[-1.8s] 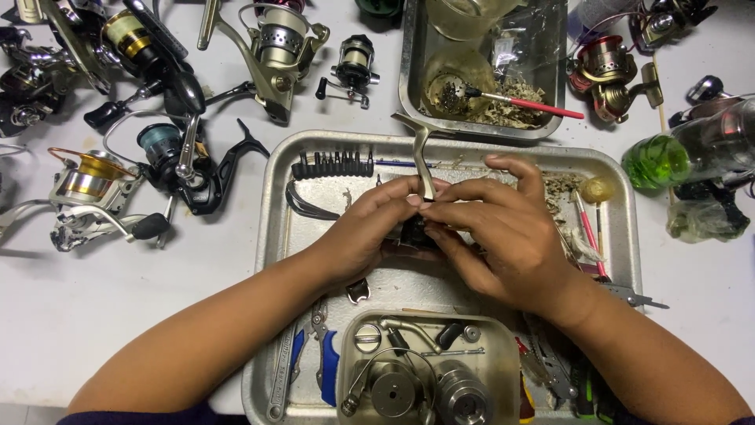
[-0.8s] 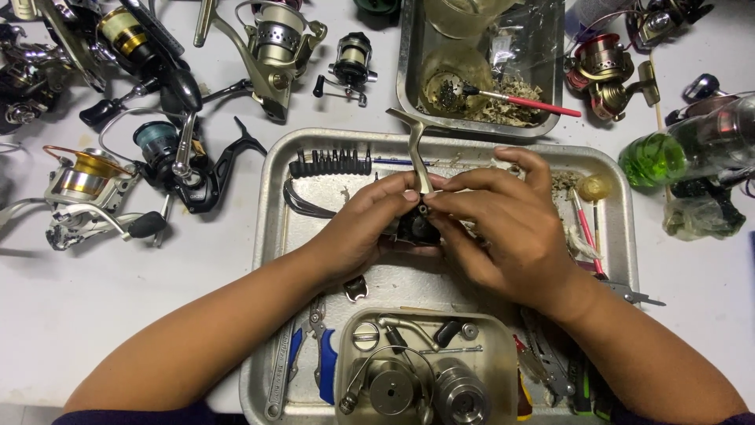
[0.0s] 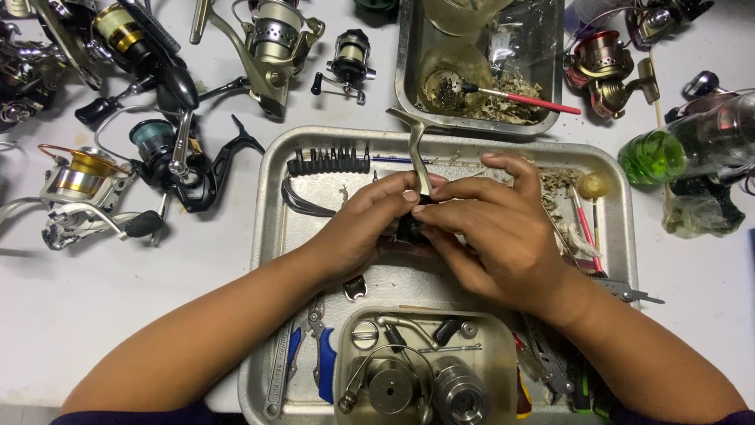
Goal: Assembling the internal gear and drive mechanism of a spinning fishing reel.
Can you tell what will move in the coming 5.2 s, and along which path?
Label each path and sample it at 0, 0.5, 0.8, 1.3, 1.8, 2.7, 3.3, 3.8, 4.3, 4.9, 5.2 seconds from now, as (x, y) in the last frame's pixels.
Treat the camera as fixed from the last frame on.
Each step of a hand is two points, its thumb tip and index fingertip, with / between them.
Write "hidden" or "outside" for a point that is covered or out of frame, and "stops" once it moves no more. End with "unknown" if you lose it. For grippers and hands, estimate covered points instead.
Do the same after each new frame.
right hand: (422, 225)/(422, 219) (436, 223)/(439, 210) (421, 230)/(424, 218) (439, 223)/(443, 210) (438, 221)/(441, 206) (424, 237)/(424, 226) (430, 216)/(433, 203) (424, 230)/(421, 219) (428, 213)/(430, 201) (422, 227)/(424, 218) (427, 219)/(429, 208)

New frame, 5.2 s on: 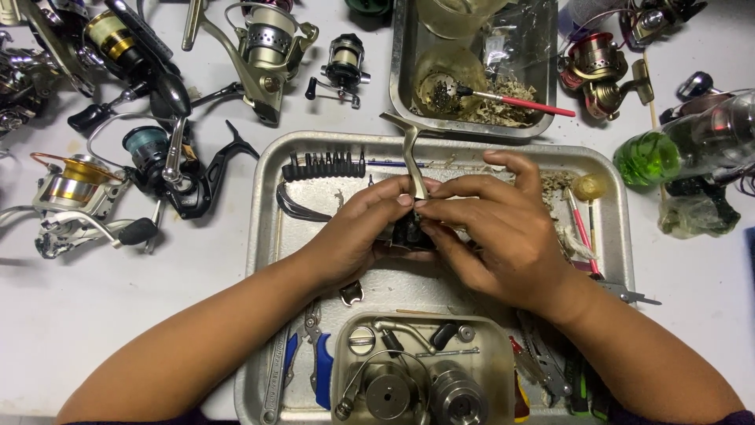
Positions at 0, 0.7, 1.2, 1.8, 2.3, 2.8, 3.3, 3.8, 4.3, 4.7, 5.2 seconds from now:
right hand: (422, 224)/(423, 214) (423, 220)/(427, 208) (416, 236)/(415, 230) (424, 219)/(424, 208) (416, 231)/(416, 226) (423, 225)/(426, 213) (421, 228)/(423, 215) (443, 212)/(451, 201) (435, 224)/(434, 214) (432, 220)/(435, 213) (430, 215)/(433, 210)

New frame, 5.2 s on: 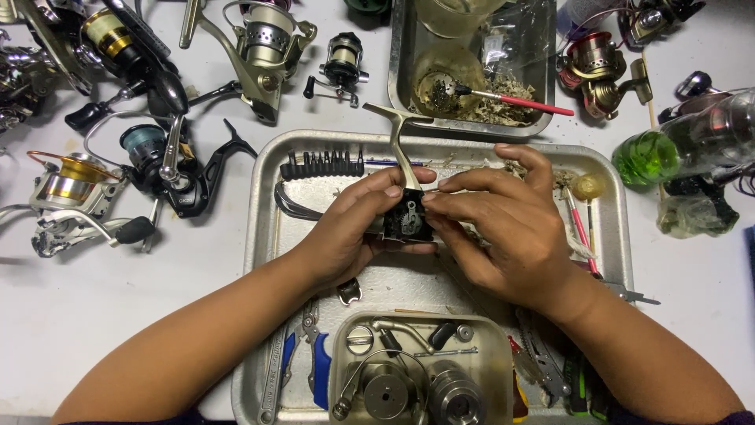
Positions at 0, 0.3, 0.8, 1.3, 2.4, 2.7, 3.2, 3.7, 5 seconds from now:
open spinning reel body with silver foot: (409, 207) (409, 207) (405, 204) (407, 205) (369, 162) (366, 174) (361, 187) (364, 193) (427, 271)
small gray metal slider block: hidden hidden hidden hidden hidden hidden hidden (452, 224) (477, 255)
thin wooden pick: (432, 190) (431, 191) hidden hidden (574, 207) (429, 210) (418, 207) hidden (497, 273)
left hand: (402, 191)/(432, 175) (402, 191)/(432, 175) (399, 188)/(427, 175) (401, 190)/(429, 174) (349, 148)/(387, 128) (340, 163)/(378, 140) (342, 178)/(376, 155) (347, 180)/(379, 161) (429, 277)/(464, 257)
right hand: (428, 214)/(430, 208) (429, 214)/(431, 206) (422, 226)/(423, 222) (427, 213)/(432, 208) (543, 176)/(502, 173) (440, 217)/(447, 215) (444, 222)/(443, 217) (449, 225)/(455, 219) (476, 260)/(491, 240)

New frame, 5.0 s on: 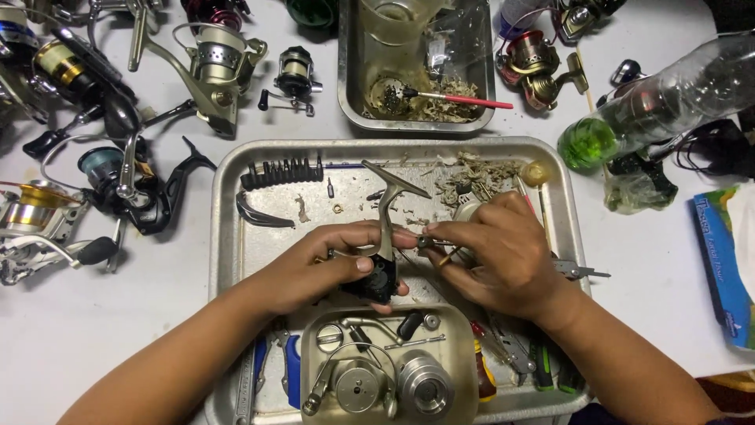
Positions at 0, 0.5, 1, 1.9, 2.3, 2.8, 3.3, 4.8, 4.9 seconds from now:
open spinning reel body with silver foot: (377, 260) (377, 260) (379, 265) (373, 258) (374, 266) (370, 261) (356, 236) (352, 233) (351, 231)
small gray metal slider block: (425, 241) (423, 242) (419, 246) (414, 247) (418, 256) (414, 253) (398, 227) (400, 235) (404, 234)
thin wooden pick: (447, 257) (445, 251) (444, 244) (429, 239) hidden hidden hidden hidden hidden
left hand: (377, 264)/(413, 244) (375, 258)/(412, 240) (379, 267)/(415, 247) (372, 258)/(408, 240) (372, 267)/(409, 250) (369, 257)/(405, 245) (350, 225)/(382, 222) (344, 220)/(381, 209) (344, 218)/(384, 205)
right hand: (429, 248)/(437, 226) (432, 249)/(435, 232) (423, 254)/(426, 241) (442, 234)/(436, 230) (424, 237)/(412, 232) (415, 235)/(405, 236) (467, 219)/(460, 203) (401, 240)/(392, 229) (405, 238)/(404, 228)

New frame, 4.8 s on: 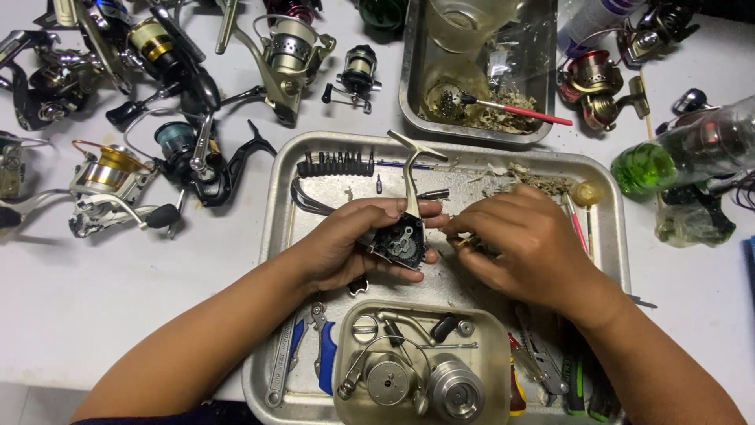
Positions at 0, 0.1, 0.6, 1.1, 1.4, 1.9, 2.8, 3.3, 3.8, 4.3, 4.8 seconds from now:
open spinning reel body with silver foot: (405, 229) (404, 227) (399, 217) (398, 215) (402, 215) (398, 211) (401, 216) (397, 216) (396, 218) (399, 213) (396, 211)
small gray metal slider block: (453, 236) (457, 236) hidden hidden hidden (436, 213) hidden hidden hidden (424, 224) (443, 206)
thin wooden pick: hidden hidden (429, 232) (414, 241) hidden hidden (417, 253) (416, 248) (417, 250) (457, 220) hidden
left hand: (400, 214)/(434, 209) (401, 213)/(437, 206) (397, 208)/(429, 188) (395, 203)/(427, 183) (399, 206)/(427, 186) (389, 200)/(421, 181) (395, 206)/(427, 185) (391, 192)/(427, 184) (390, 189)/(430, 187) (376, 174)/(428, 183) (368, 179)/(419, 180)
right hand: (453, 241)/(446, 229) (458, 239)/(459, 229) (413, 243)/(405, 221) (411, 242)/(401, 223) (412, 230)/(408, 224) (434, 218)/(428, 203) (409, 241)/(402, 225) (412, 243)/(401, 209) (417, 245)/(403, 215) (433, 223)/(426, 200) (456, 204)/(443, 191)

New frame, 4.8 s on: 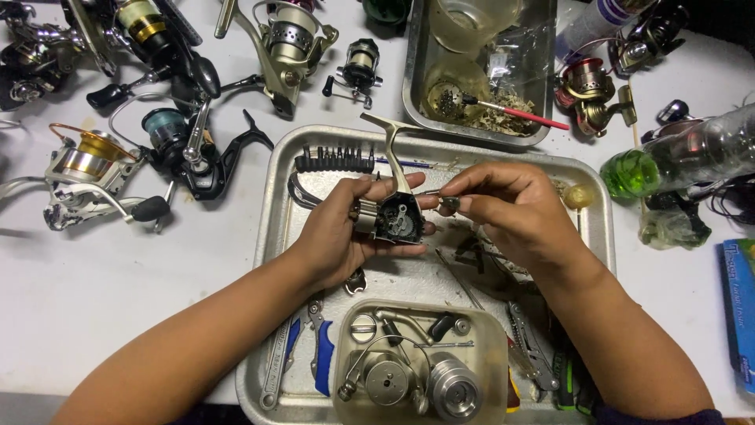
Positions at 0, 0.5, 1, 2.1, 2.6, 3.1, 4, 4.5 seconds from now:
open spinning reel body with silver foot: (398, 209) (395, 206) (395, 207) (398, 215) (397, 215) (399, 206) (358, 165) (361, 166)
small gray metal slider block: (448, 205) (463, 191) (462, 187) hidden hidden hidden hidden hidden
thin wooden pick: hidden hidden hidden (410, 249) (418, 246) (434, 213) (513, 195) (511, 223)
left hand: (372, 176)/(421, 178) (351, 156)/(421, 179) (351, 154)/(424, 179) (368, 165)/(429, 181) (367, 165)/(429, 182) (396, 212)/(423, 199) (321, 142)/(374, 129) (328, 141)/(374, 132)
right hand: (462, 203)/(448, 190) (475, 195)/(462, 180) (471, 194)/(460, 178) (405, 242)/(404, 229) (414, 247)/(406, 223) (403, 226)/(383, 193) (515, 190)/(488, 181) (515, 227)/(501, 201)

